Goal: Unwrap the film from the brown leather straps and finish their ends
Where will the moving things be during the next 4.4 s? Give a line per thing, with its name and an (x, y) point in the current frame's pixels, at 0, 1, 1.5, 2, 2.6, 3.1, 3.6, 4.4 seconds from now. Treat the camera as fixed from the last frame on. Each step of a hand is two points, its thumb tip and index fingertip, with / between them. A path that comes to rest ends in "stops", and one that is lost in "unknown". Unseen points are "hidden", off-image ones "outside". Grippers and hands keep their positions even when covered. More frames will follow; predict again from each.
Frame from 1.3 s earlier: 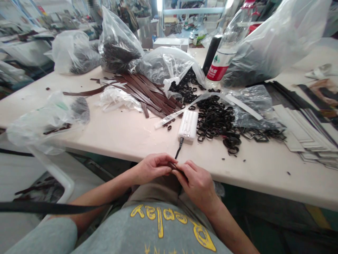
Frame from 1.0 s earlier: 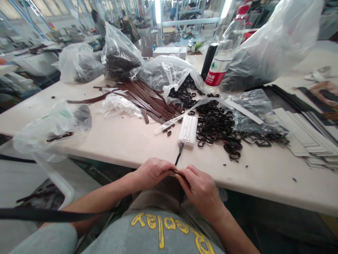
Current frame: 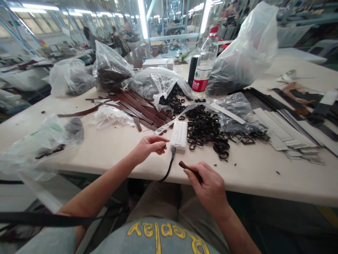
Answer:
brown leather strap: (192, 171) (183, 172) (177, 175) (171, 172) (168, 173) (170, 175) (164, 176) (165, 173)
small dark keeper loop: (164, 147) (173, 169) (170, 170) (173, 175) (173, 179) (166, 171) hidden hidden
left hand: (166, 144)/(168, 141) (173, 172)/(177, 165) (167, 169)/(170, 166) (172, 178)/(175, 174) (171, 180)/(174, 175) (163, 171)/(166, 167) (172, 188)/(175, 180) (160, 171)/(163, 166)
right hand: (188, 171)/(187, 174) (177, 172)/(177, 176) (174, 177)/(173, 176) (173, 178)/(172, 183) (173, 183)/(173, 190) (178, 188)/(178, 191) (172, 186)/(171, 192) (178, 194)/(176, 183)

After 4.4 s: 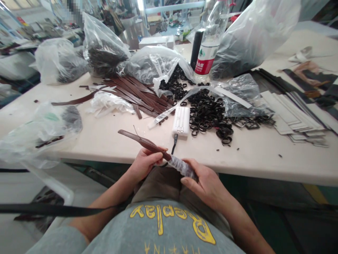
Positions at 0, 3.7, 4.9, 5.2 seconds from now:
brown leather strap: hidden hidden (184, 164) (188, 171)
left hand: (163, 155)/(165, 151) (172, 128)/(178, 133) (148, 125)/(149, 131) (161, 148)/(161, 152)
right hand: (181, 176)/(179, 167) (197, 142)/(182, 146) unknown

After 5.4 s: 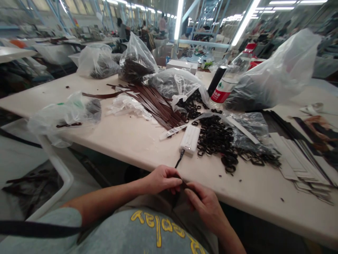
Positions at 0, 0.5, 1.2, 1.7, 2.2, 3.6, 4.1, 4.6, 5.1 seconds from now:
brown leather strap: (184, 186) (183, 182) (177, 185) (196, 176) (197, 177) (196, 177) (196, 177) (196, 173) (189, 171)
small dark keeper loop: hidden hidden hidden hidden hidden (168, 142) (167, 144) (178, 159) (180, 161)
left hand: (182, 182)/(180, 184) (178, 175)/(173, 185) (172, 183)/(174, 182) (154, 153)/(154, 142) (156, 136)/(154, 138) (170, 139)/(170, 137) (169, 147)/(170, 147) (179, 165)/(180, 156) (180, 162)/(178, 160)
right hand: (186, 191)/(184, 197) (178, 181)/(177, 176) (177, 185)/(174, 185) (192, 175)/(191, 177) (192, 176)/(191, 177) (191, 176)/(190, 176) (191, 176)/(190, 176) (192, 171)/(191, 173) (186, 170)/(185, 173)

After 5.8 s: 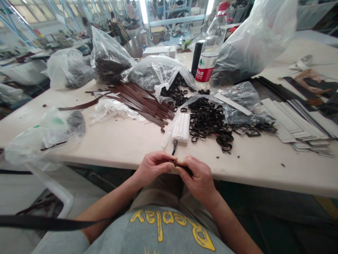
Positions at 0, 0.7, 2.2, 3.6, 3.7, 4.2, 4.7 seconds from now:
brown leather strap: (181, 165) (173, 167) (162, 166) (188, 195) (175, 198) (179, 188) (203, 175)
left hand: (174, 166)/(175, 161) (170, 165)/(169, 164) (176, 177)/(174, 170) (184, 208)/(181, 207) (179, 190)/(177, 192) (168, 142)/(164, 141) (171, 137)/(167, 134)
right hand: (177, 166)/(177, 170) (174, 169)/(175, 175) (172, 175)/(174, 180) unknown

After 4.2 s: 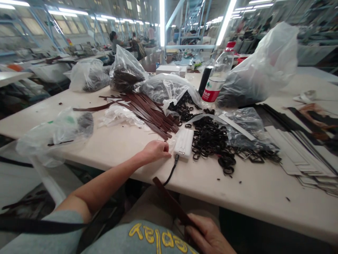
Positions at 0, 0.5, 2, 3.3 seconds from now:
brown leather strap: (175, 207) (202, 197) (207, 157) (198, 181)
clear plastic film sleeve: (175, 139) (176, 138) (195, 152) (187, 136)
left hand: (170, 155)/(166, 154) (173, 152)/(170, 148) (198, 176)/(193, 178) (175, 139)/(175, 144)
right hand: (186, 227)/(180, 232) (204, 211)/(196, 212) (202, 172)/(202, 171) (199, 194)/(195, 195)

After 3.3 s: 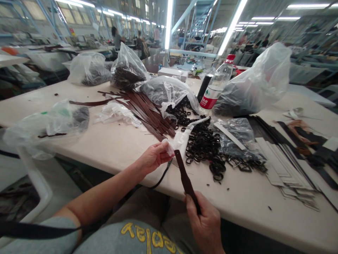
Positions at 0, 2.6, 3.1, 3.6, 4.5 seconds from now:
brown leather strap: (188, 185) (165, 156) (165, 168) (168, 173) (165, 179)
clear plastic film sleeve: (182, 140) (162, 148) (164, 170) (166, 176) (170, 189)
left hand: (170, 142)/(169, 147) (165, 154)/(168, 155) (161, 157)/(166, 158) (157, 156)/(159, 155) (155, 161)/(155, 163)

